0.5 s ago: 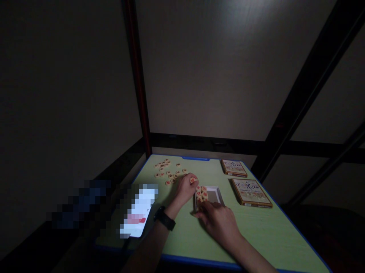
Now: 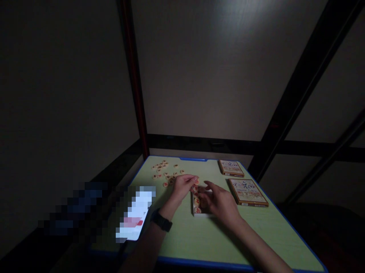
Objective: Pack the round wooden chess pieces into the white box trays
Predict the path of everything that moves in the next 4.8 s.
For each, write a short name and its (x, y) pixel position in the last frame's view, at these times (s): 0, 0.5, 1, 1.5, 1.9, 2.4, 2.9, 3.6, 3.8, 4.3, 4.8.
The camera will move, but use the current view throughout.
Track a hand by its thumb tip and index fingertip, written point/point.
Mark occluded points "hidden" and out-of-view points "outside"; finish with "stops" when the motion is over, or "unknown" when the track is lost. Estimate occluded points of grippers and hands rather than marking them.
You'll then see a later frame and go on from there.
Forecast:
round wooden chess piece with red character: (196, 181) (202, 195) hidden hidden hidden hidden (203, 204) stops
round wooden chess piece with red character: hidden hidden hidden hidden hidden hidden hidden hidden (198, 184) (209, 204) (205, 210)
left hand: (199, 178)/(198, 180) (198, 177)/(196, 181) (192, 177)/(191, 182) (192, 178)/(192, 183) (192, 178)/(192, 183) (191, 178)/(192, 182) (159, 174)/(161, 174) (170, 174)/(170, 175) (196, 185)/(195, 185) (176, 182)/(174, 181) (167, 184)/(164, 183)
right hand: (204, 195)/(202, 184) (203, 198)/(203, 197) (201, 214)/(202, 215) (202, 214)/(202, 215) (203, 215)/(203, 217) (203, 217)/(202, 216) (219, 201)/(216, 206) (219, 201)/(216, 206) (212, 191)/(207, 195) (212, 202)/(212, 205) (210, 207)/(209, 210)

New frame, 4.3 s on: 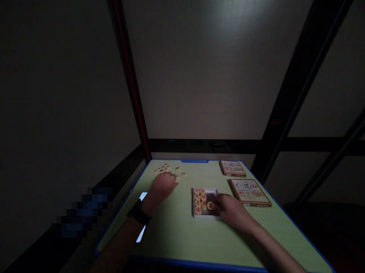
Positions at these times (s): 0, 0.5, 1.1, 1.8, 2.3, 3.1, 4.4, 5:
round wooden chess piece with red character: (210, 206) (207, 211) (205, 211) (205, 212) hidden hidden hidden hidden
round wooden chess piece with red character: hidden hidden hidden (191, 190) (205, 201) (205, 210) stops
left hand: (177, 184)/(175, 183) (169, 187)/(166, 186) (167, 187)/(167, 186) (191, 191)/(191, 192) (206, 203)/(207, 201) (201, 220)/(195, 213) (184, 185)/(186, 183) (167, 184)/(171, 180)
right hand: (213, 203)/(213, 207) (211, 209)/(211, 211) (209, 209)/(208, 214) (214, 207)/(210, 212) (205, 198)/(209, 197) (209, 209)/(208, 212) (196, 172)/(191, 170) (179, 170)/(177, 169)

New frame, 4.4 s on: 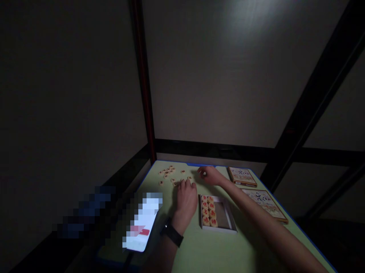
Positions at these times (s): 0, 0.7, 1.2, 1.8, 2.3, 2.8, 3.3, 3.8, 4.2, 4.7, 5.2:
round wooden chess piece with dark character: hidden hidden hidden hidden hidden hidden hidden hidden (185, 181) (219, 196) (217, 202)
bunch of round wooden chess pieces: (173, 176) (173, 176) (172, 178) (175, 182) (176, 185) (177, 183) (178, 184) (175, 181) (176, 178) stops
left hand: (190, 190)/(192, 189) (172, 188)/(176, 184) (184, 191)/(184, 187) (191, 201)/(187, 194) (193, 201)/(188, 194) (187, 200)/(186, 197) (188, 198)/(189, 200) (171, 191)/(174, 188) (174, 190)/(179, 183) (203, 186)/(206, 181) (201, 186)/(204, 181)
right hand: (203, 178)/(197, 175) (184, 173)/(182, 172) (165, 169)/(162, 167) (166, 175)/(166, 174) (157, 184)/(154, 180) (170, 174)/(168, 176) (181, 175)/(178, 176) (182, 186)/(181, 184) (184, 184)/(185, 182) (223, 199)/(217, 197) (218, 204)/(214, 205)

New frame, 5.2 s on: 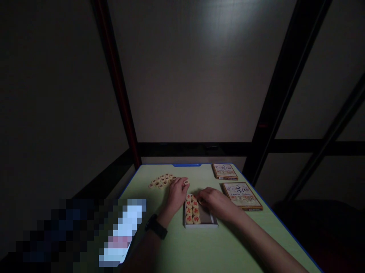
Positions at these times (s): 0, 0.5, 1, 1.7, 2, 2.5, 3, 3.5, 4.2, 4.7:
round wooden chess piece with dark character: (186, 182) (189, 185) (191, 185) (193, 186) (196, 190) (201, 199) stops
left hand: (186, 185)/(189, 181) (188, 189)/(192, 183) (192, 189)/(193, 181) (194, 189)/(194, 184) (198, 194)/(198, 180) (185, 186)/(189, 185) (186, 193)/(192, 193) (166, 181)/(167, 175) (171, 184)/(169, 178) (157, 188)/(164, 183)
right hand: (202, 201)/(198, 203) (206, 199)/(201, 200) (205, 201)/(199, 202) (209, 196)/(199, 191) (202, 196)/(194, 188) (202, 202)/(198, 197) (202, 201)/(197, 196) (204, 202)/(197, 194) (203, 191)/(200, 187) (179, 185)/(172, 186)

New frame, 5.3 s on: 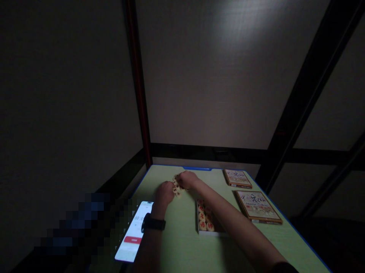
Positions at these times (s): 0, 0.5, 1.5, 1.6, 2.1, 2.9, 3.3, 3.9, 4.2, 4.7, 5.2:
bunch of round wooden chess pieces: (177, 186) (180, 184) (182, 185) (183, 185) (183, 186) (185, 187) (185, 188) (185, 190) (185, 188) stops
left hand: (170, 191)/(174, 188) (173, 191)/(173, 190) (183, 197)/(177, 184) (182, 198)/(177, 185) (183, 198)/(177, 183) (187, 197)/(181, 185) (176, 176)/(177, 179) (177, 177)/(177, 181) (178, 177)/(177, 181) (180, 177)/(179, 182) (185, 180)/(185, 183)
right hand: (181, 184)/(179, 183) (187, 177)/(184, 178) (181, 175)/(175, 176) (181, 177)/(176, 179) (186, 178)/(180, 180) (191, 183)/(187, 185) (183, 185)/(184, 184) (185, 186)/(183, 185) (188, 185)/(187, 186) (192, 194)/(191, 194) (191, 194)/(189, 190)

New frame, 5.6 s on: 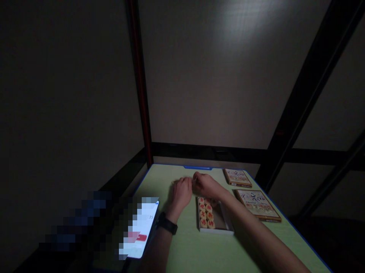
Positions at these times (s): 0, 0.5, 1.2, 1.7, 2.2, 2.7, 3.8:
round wooden chess piece with dark character: hidden hidden (206, 193) (207, 192) (210, 197) (213, 192) (214, 192)
left hand: (189, 180)/(192, 185) (211, 188)/(210, 192) (209, 186)/(208, 193) (211, 192)/(208, 190) (213, 197)/(206, 194) (212, 191)/(209, 192) (213, 192)/(211, 190)
right hand: (196, 185)/(193, 181) (211, 195)/(210, 189) (215, 196)/(210, 186) (217, 194)/(211, 189) (211, 200)/(207, 193) (213, 196)/(209, 190) (214, 195)/(212, 189)

